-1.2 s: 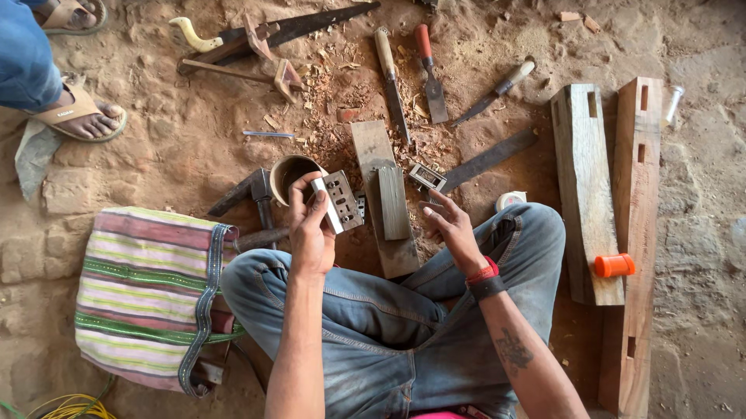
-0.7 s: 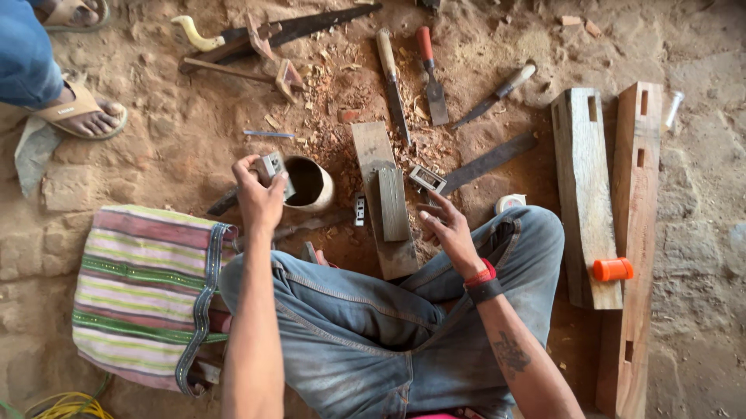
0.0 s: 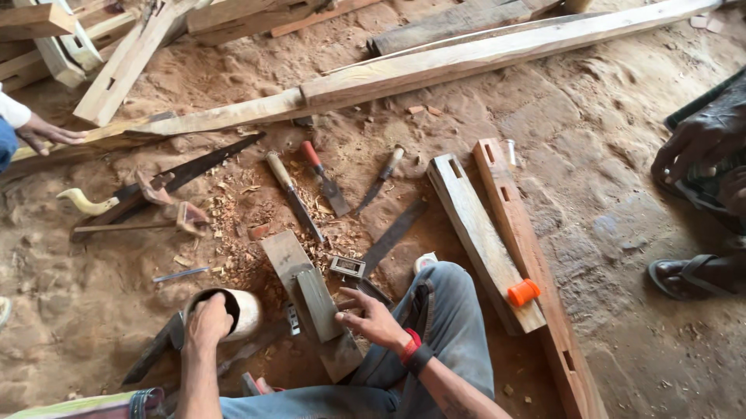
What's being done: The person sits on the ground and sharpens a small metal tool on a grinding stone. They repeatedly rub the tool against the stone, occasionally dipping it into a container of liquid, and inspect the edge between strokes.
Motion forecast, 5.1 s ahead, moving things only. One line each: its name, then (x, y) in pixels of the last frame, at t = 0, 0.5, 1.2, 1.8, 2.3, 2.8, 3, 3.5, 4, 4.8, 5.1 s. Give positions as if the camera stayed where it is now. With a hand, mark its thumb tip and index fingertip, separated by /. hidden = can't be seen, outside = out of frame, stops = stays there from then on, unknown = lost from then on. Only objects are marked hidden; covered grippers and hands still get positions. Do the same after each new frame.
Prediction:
slotted metal planer blade holder: hidden hidden hidden (218, 302) (196, 307) (202, 306) (199, 306) (306, 292) (338, 289) stops
left hand: (227, 314)/(229, 299) (222, 313)/(227, 290) (220, 313)/(219, 292) (227, 296)/(209, 294) (188, 300)/(181, 298) (199, 301)/(189, 300) (194, 300)/(188, 301) (294, 288)/(303, 290) (317, 284)/(333, 284) stops
right hand: (340, 316)/(341, 289) (335, 322)/(336, 292) (334, 314)/(338, 284) (337, 308)/(336, 281) (334, 312)/(334, 283) (335, 309)/(335, 282) (336, 307)/(335, 281) (338, 313)/(332, 284) (354, 294)/(347, 282) stops

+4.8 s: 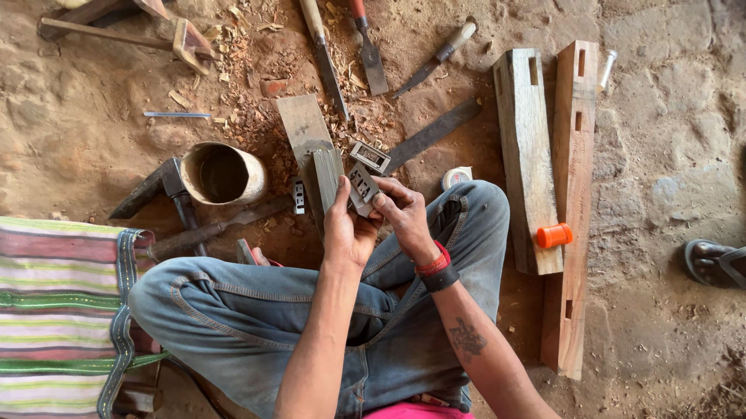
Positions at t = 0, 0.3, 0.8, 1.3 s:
slotted metal planer blade holder: (362, 189) (361, 189) (360, 217) (350, 221)
left hand: (340, 178)/(361, 181) (338, 178)/(359, 179) (357, 205)/(356, 190) (346, 210)/(349, 196)

